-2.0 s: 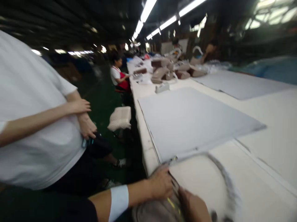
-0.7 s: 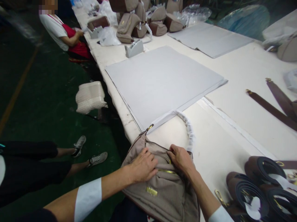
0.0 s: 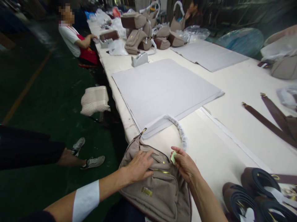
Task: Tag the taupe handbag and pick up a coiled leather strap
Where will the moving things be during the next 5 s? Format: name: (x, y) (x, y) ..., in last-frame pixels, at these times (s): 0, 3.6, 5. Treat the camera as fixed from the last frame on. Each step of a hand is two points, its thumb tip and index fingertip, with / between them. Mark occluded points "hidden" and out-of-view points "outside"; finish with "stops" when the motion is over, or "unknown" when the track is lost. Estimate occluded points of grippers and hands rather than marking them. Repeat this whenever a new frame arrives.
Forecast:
taupe handbag: (155, 182) (84, 138) (125, 138)
small green tag: (174, 157) hidden (137, 124)
left hand: (152, 173)/(150, 164) (80, 146)/(84, 142) (108, 141)/(110, 139)

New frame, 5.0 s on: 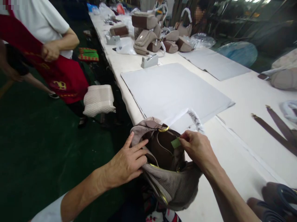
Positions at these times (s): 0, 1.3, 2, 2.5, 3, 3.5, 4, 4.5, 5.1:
taupe handbag: (166, 163) (179, 156) (185, 174) (182, 176) (189, 154) (182, 151) (188, 155) (184, 153) (191, 159)
small green tag: (176, 143) (181, 135) (187, 137) (172, 146) (188, 134) hidden hidden hidden hidden
right hand: (183, 140)/(181, 142) (186, 133)/(185, 135) (195, 138)/(194, 140) (176, 142)/(174, 143) (193, 131)/(190, 134) (185, 136)/(183, 139) (199, 139)/(201, 142) (194, 149)/(199, 145) (200, 154)/(203, 158)

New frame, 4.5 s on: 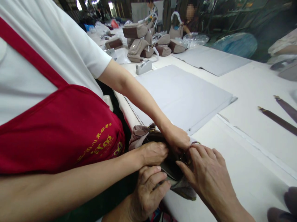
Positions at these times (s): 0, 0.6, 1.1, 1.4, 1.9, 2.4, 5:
taupe handbag: (169, 165) (178, 173) (178, 174) (185, 176) (192, 183) (190, 186) (254, 196)
left hand: (165, 183)/(170, 184) (167, 183)/(174, 184) (172, 184)/(179, 187) (172, 184)/(180, 186) (180, 191)/(185, 190) (180, 192)/(185, 191) unknown
right hand: (182, 160)/(187, 154) (189, 165)/(195, 169) (189, 163)/(190, 165) (195, 162)/(192, 168) (200, 163)/(197, 171) (199, 163)/(197, 173) outside

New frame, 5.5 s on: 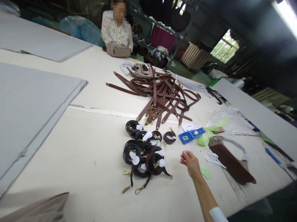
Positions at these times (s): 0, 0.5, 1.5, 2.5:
coiled brown leather strap: (155, 163) (155, 163) (155, 163) (98, 168)
right hand: (183, 151)/(183, 154) (115, 212)/(119, 215) (155, 154)/(158, 156) (140, 156)/(139, 156)

